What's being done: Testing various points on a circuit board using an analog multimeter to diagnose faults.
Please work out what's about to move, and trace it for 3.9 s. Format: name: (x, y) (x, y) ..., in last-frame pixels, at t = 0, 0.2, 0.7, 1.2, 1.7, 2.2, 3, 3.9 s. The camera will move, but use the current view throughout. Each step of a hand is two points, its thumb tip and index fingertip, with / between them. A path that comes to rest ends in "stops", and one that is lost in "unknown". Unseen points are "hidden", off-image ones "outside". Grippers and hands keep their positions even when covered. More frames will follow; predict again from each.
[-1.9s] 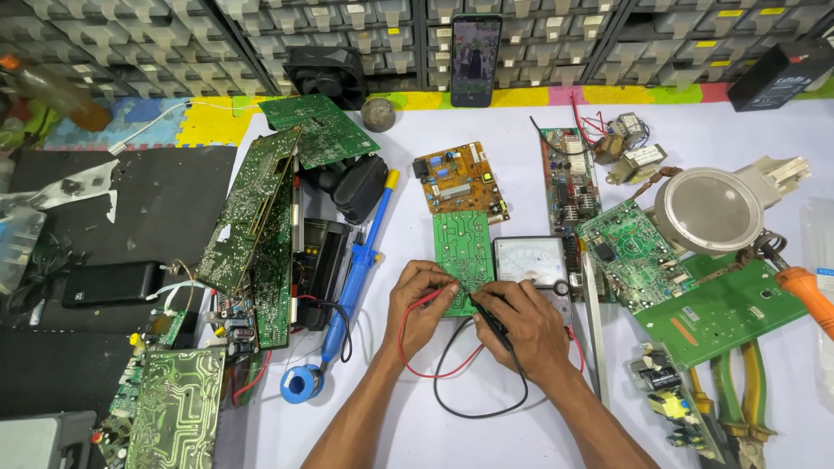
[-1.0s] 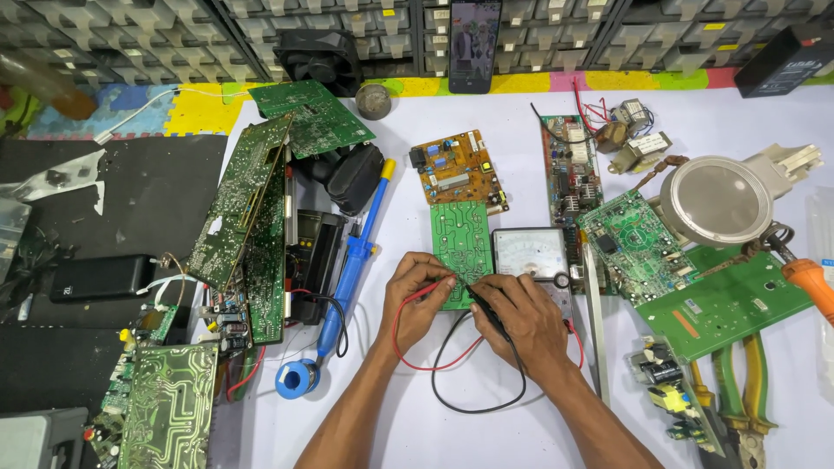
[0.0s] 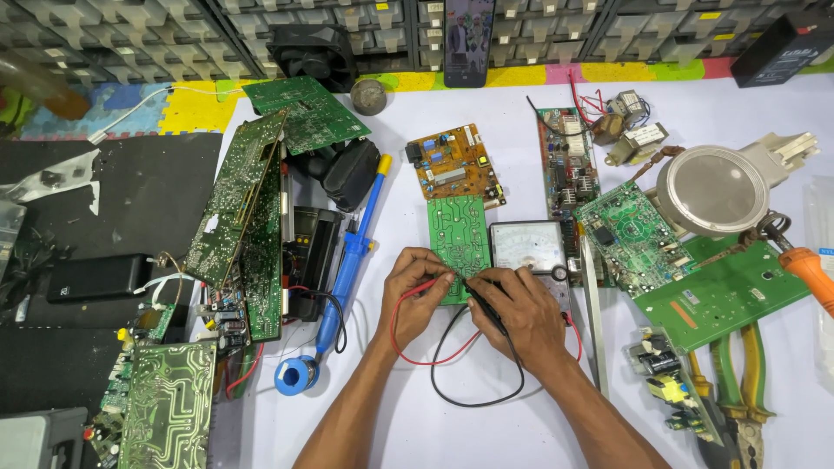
right hand: (468, 294)/(467, 286) (469, 294)/(469, 284) (468, 294)/(469, 285) (470, 291)/(470, 283) (473, 286)/(474, 280) (476, 287)/(477, 279) (475, 288)/(477, 280) (479, 280)/(479, 269)

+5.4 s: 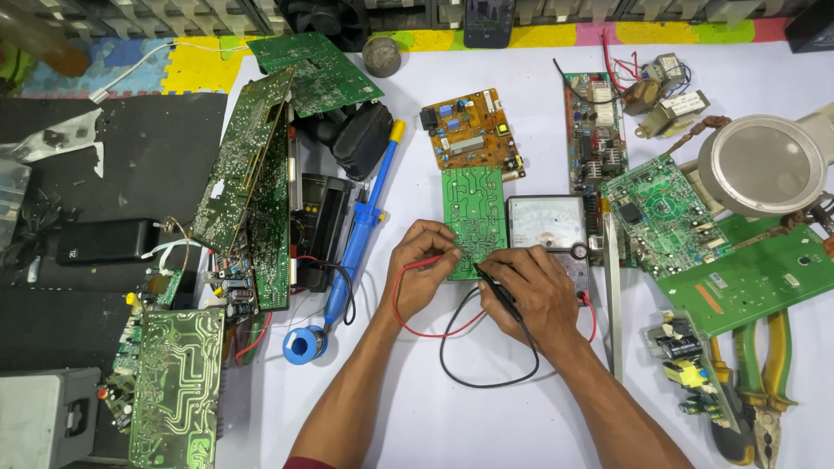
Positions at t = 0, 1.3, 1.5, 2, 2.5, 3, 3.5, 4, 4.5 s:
red multimeter probe: (422, 263) (432, 262) (430, 262) (443, 285) (400, 262) (415, 265) stops
black multimeter probe: (498, 290) (499, 288) (495, 283) (462, 286) (380, 254) (395, 248) (403, 257) stops
long metal tweezers: (614, 296) (614, 296) (614, 296) (614, 296) (619, 273) (560, 262) (540, 313) (544, 324) (549, 311)
left hand: (458, 252)/(456, 253) (466, 253)/(465, 248) (465, 253)/(464, 246) (456, 261)/(464, 255) (409, 231)/(431, 251) (436, 228)/(448, 241) (441, 234)/(458, 229) (438, 234)/(457, 235) (441, 233)/(458, 237)
right hand: (481, 277)/(482, 271) (480, 273)/(481, 263) (481, 273)/(481, 263) (484, 299)/(485, 275) (621, 300)/(631, 290) (558, 289)/(558, 232) (487, 284)/(498, 260) (500, 275)/(499, 267) (507, 275)/(504, 271)

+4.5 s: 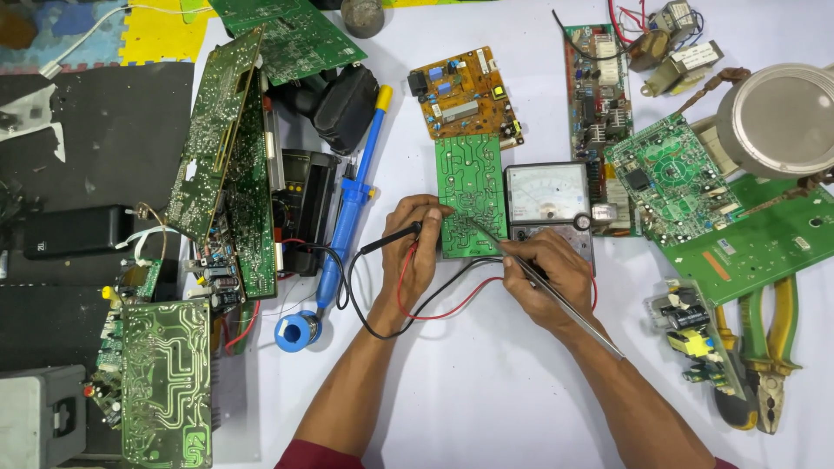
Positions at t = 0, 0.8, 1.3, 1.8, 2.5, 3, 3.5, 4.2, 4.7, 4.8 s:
red multimeter probe: (412, 250) (422, 250) stops
black multimeter probe: (394, 237) (455, 281) (421, 250) (414, 248) stops
long metal tweezers: (550, 290) (576, 282) (553, 302) (545, 305) (548, 301) (549, 301) (540, 307) (544, 306) (534, 313) (542, 309)
left hand: (434, 212)/(452, 215) (476, 235)/(471, 239) (446, 213)/(459, 203) stops
right hand: (505, 255)/(502, 250) (504, 255)/(503, 241) (496, 250)/(492, 248) (497, 249)/(488, 240) (494, 251)/(487, 243) (493, 253)/(488, 244) (487, 260)/(482, 248) stops

